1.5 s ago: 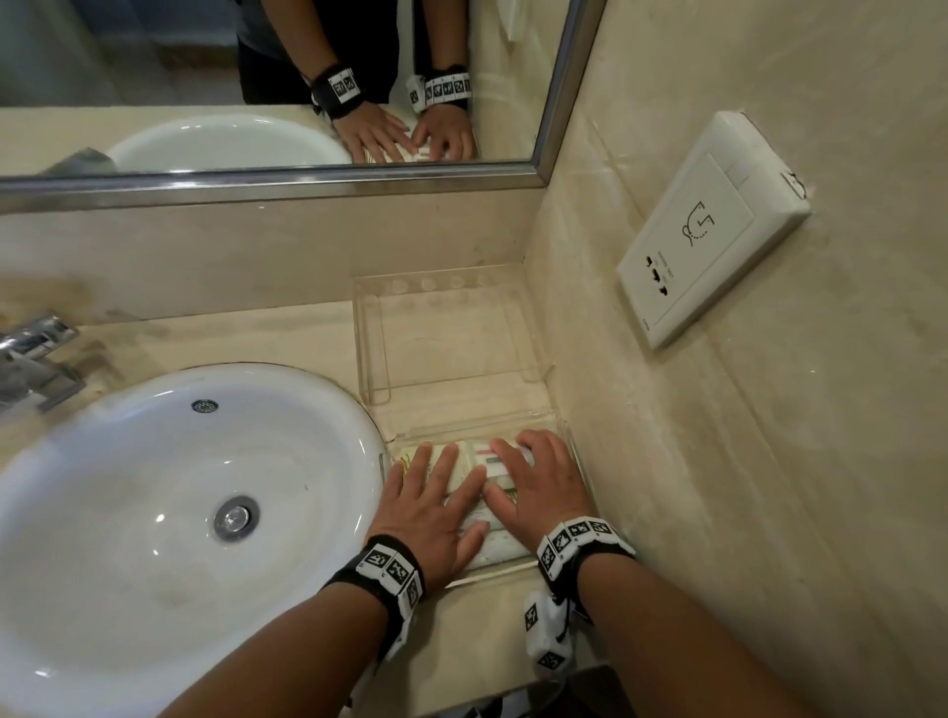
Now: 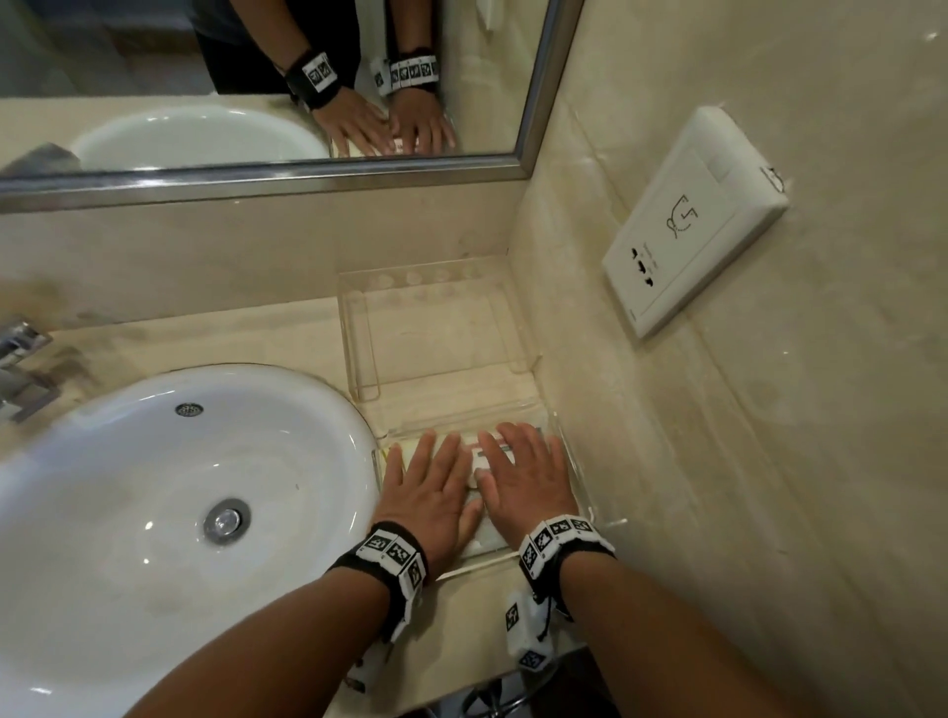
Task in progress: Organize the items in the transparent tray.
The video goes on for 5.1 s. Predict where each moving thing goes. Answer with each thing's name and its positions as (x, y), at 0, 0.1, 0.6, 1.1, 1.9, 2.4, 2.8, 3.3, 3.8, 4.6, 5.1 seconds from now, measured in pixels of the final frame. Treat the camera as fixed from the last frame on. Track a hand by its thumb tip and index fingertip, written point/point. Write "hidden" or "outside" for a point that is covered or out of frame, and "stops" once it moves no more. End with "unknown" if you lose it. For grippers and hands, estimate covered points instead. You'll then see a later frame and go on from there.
clear plastic toiletry tray: (477, 494) (477, 494) (477, 494) (477, 494) (478, 489) (476, 485) (470, 468) (466, 454) (457, 439) (459, 431) (453, 423)
left hand: (482, 497)/(468, 444) (481, 492)/(472, 442) (480, 498)/(475, 446) (436, 501)/(415, 440) (433, 590)/(386, 486) (425, 570)/(383, 475) (419, 549)/(376, 460) (417, 533)/(376, 450) (413, 515)/(371, 433) (405, 502)/(370, 417) (403, 495)/(370, 411)
right hand: (483, 469)/(484, 427) (482, 468)/(485, 427) (481, 478)/(478, 439) (492, 498)/(501, 464) (535, 552)/(534, 537) (533, 543)/(534, 547) (523, 548)/(528, 541) (522, 551)/(525, 531) (521, 473)/(516, 471) (511, 523)/(512, 502) (508, 513)/(508, 490)

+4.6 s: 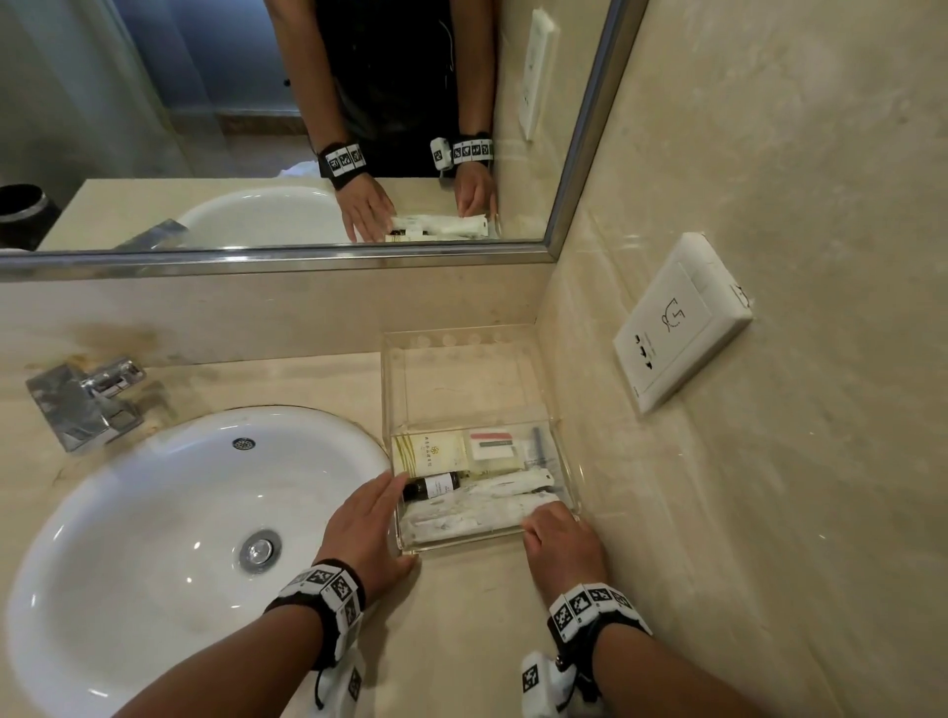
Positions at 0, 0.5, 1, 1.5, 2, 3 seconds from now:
clear plastic toiletry tray: (478, 486) (473, 477) (472, 453) (462, 415) (460, 399) (461, 383)
left hand: (423, 550)/(399, 465) (422, 543)/(399, 459) (409, 512)/(400, 439) (405, 470)/(396, 403) (404, 452)/(398, 399) (389, 439)/(401, 399)
right hand: (522, 582)/(524, 560) (519, 571)/(520, 547) (522, 511)/(508, 491) (496, 489)/(490, 467) (482, 474)/(480, 461) (464, 453)/(465, 443)

